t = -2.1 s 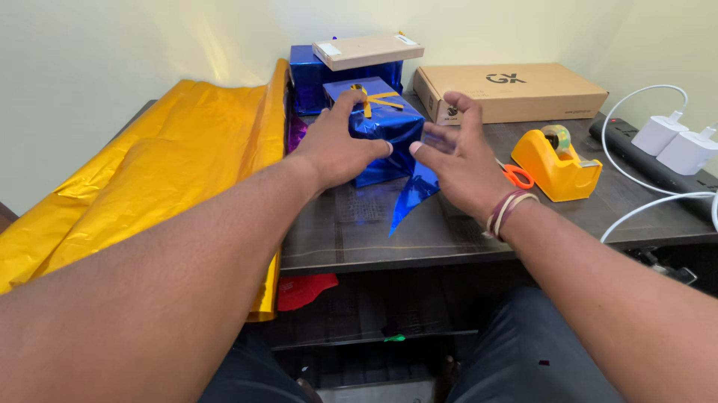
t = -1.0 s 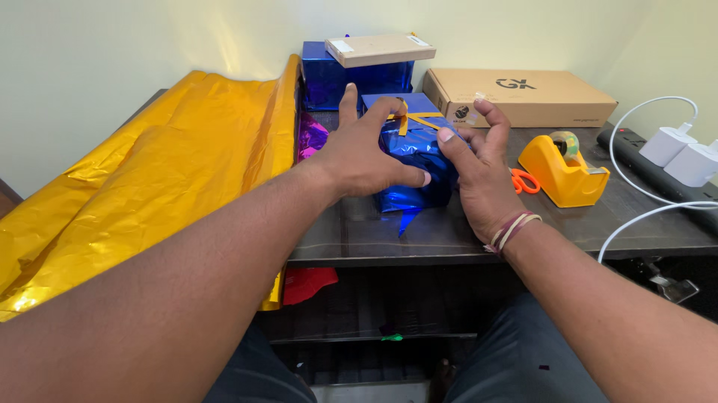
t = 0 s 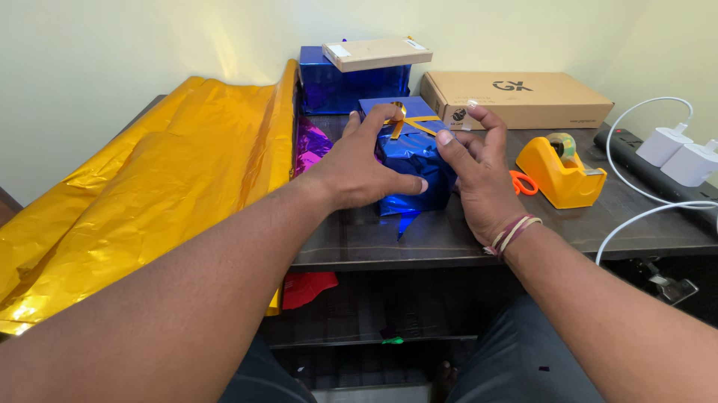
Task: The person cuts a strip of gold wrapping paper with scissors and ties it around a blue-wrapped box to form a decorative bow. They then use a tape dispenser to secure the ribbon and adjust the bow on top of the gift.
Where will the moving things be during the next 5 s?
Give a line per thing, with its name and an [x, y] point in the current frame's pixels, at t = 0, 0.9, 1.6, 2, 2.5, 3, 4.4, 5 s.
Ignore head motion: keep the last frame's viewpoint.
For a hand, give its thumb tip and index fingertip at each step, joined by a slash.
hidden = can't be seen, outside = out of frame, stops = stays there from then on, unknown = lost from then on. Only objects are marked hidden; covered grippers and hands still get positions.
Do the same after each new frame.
piece of clear tape: [471, 105] [464, 137] [473, 135] [468, 137] [463, 137] [464, 137] [421, 111] [406, 113]
left hand: [420, 190]/[398, 111] [421, 191]/[400, 110] [423, 117]/[400, 123] [401, 108]/[398, 110] [400, 119]/[398, 112] [401, 121]/[405, 111] [389, 103]/[408, 110] [392, 97]/[405, 107]
right hand: [445, 136]/[470, 110] [461, 144]/[476, 127] [491, 129]/[507, 120] [487, 130]/[503, 120] [482, 131]/[499, 119] [482, 131]/[499, 120] [450, 75]/[440, 42] [412, 74]/[422, 38]

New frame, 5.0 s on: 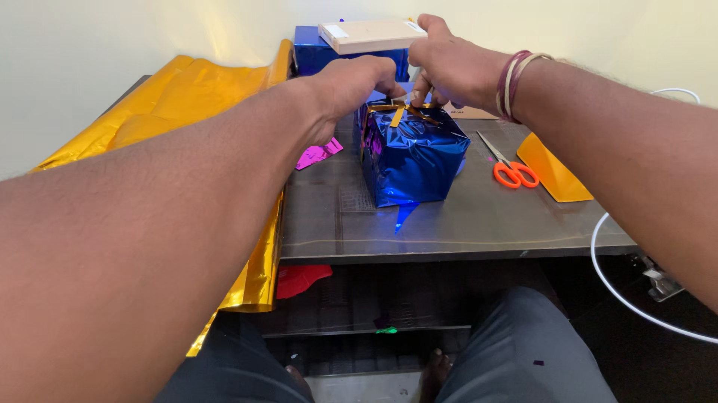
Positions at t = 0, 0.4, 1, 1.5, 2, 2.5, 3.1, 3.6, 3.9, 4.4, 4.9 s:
small blue-wrapped gift box: [412, 148] [413, 147] [410, 148] [410, 148] [410, 146] [410, 147] [402, 146] [401, 145] [401, 147] [402, 146] [399, 137]
left hand: [393, 82]/[406, 94] [398, 92]/[405, 94] [401, 106]/[405, 99] [401, 105]/[404, 98] [396, 109]/[401, 100] [391, 99]/[361, 85] [394, 95]/[391, 107] [376, 94]/[373, 107] [398, 99]/[374, 114] [369, 98]/[377, 128] [360, 109]/[337, 108]
right hand: [415, 58]/[426, 20] [410, 61]/[420, 19] [415, 104]/[432, 33] [417, 110]/[439, 40] [420, 103]/[463, 73] [432, 103]/[464, 84] [411, 96]/[416, 113] [431, 101]/[430, 107] [407, 101]/[410, 114] [430, 100]/[425, 111] [419, 117]/[454, 96]

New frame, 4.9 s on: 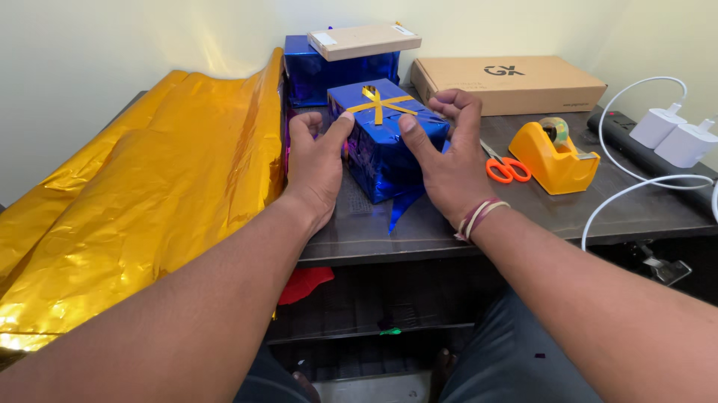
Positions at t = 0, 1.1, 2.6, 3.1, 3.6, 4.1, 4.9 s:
left hand: [347, 113]/[326, 112] [404, 159]/[371, 103] stops
right hand: [404, 118]/[440, 96] [409, 120]/[412, 104] [406, 107]/[413, 104] [406, 110]/[404, 103] [404, 112]/[400, 102] [402, 113]/[393, 104] [393, 114]/[431, 58]

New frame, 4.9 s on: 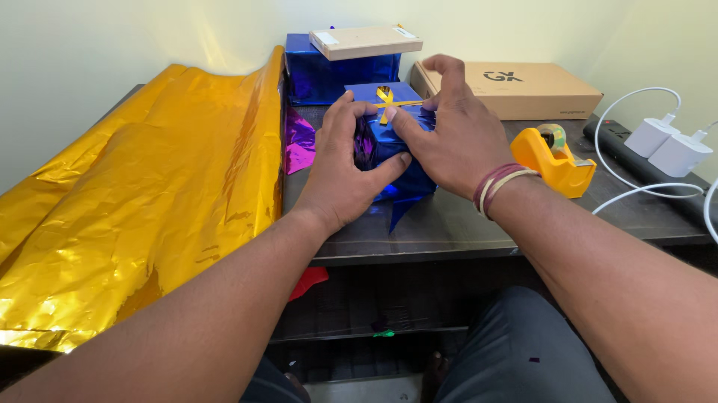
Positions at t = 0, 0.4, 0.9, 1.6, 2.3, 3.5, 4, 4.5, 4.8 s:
left hand: [404, 162]/[371, 106] [406, 160]/[371, 106] [405, 160]/[373, 109] [406, 162]/[373, 111] [405, 161]/[372, 107] [402, 162]/[372, 110] [402, 161]/[374, 111] [404, 163]/[357, 99] [403, 161]/[351, 103]
right hand: [396, 118]/[435, 64] [389, 138]/[407, 110] [386, 132]/[393, 101] [375, 118]/[394, 106] [382, 126]/[431, 98] [374, 131]/[404, 112] [376, 129]/[396, 109] [378, 129]/[434, 54] [382, 127]/[439, 55]

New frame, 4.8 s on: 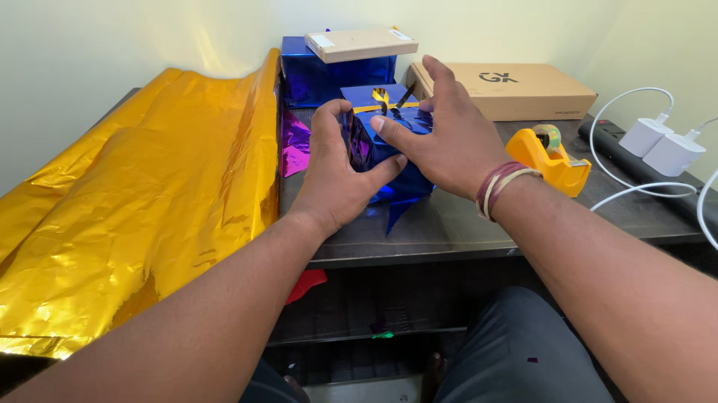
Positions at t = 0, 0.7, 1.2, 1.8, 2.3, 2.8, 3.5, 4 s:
small blue-wrapped gift box: [387, 143] [383, 132] [376, 128] [380, 120] stops
gold ribbon bow: [384, 104] [381, 90] stops
yellow tape dispenser: [549, 161] [549, 161] [549, 161] [537, 164] [542, 162] [540, 143] [454, 162] [433, 191]
left hand: [400, 162]/[347, 105] [374, 147]/[340, 113] [348, 137]/[321, 107] [343, 151]/[329, 141] [370, 163]/[371, 170] [372, 166]/[373, 171] [408, 178]/[391, 169] [421, 205]/[409, 163]
right hand: [379, 128]/[435, 57] [403, 178]/[419, 139] [407, 190]/[412, 145] [507, 145]/[537, 100] [528, 172]/[558, 139] [531, 154]/[563, 124] [460, 175]/[460, 133] [447, 210]/[420, 169]

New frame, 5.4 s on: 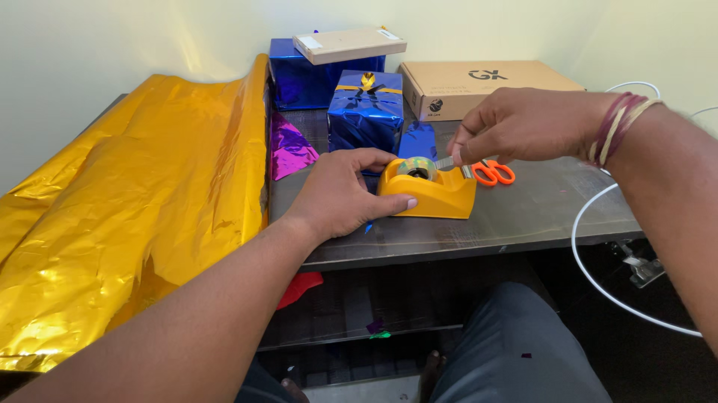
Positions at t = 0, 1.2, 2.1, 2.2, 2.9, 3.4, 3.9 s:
yellow tape dispenser: [426, 189] [430, 187] [429, 187] [428, 186] [436, 167] [501, 136] [537, 150]
piece of clear tape: [445, 162] [483, 186] [446, 122] [434, 127] hidden hidden hidden
right hand: [452, 159]/[462, 169] [479, 182]/[475, 190] [460, 158]/[456, 129] [437, 177]/[430, 129] [440, 193]/[464, 92] [497, 156]/[557, 74] [523, 161]/[598, 95]

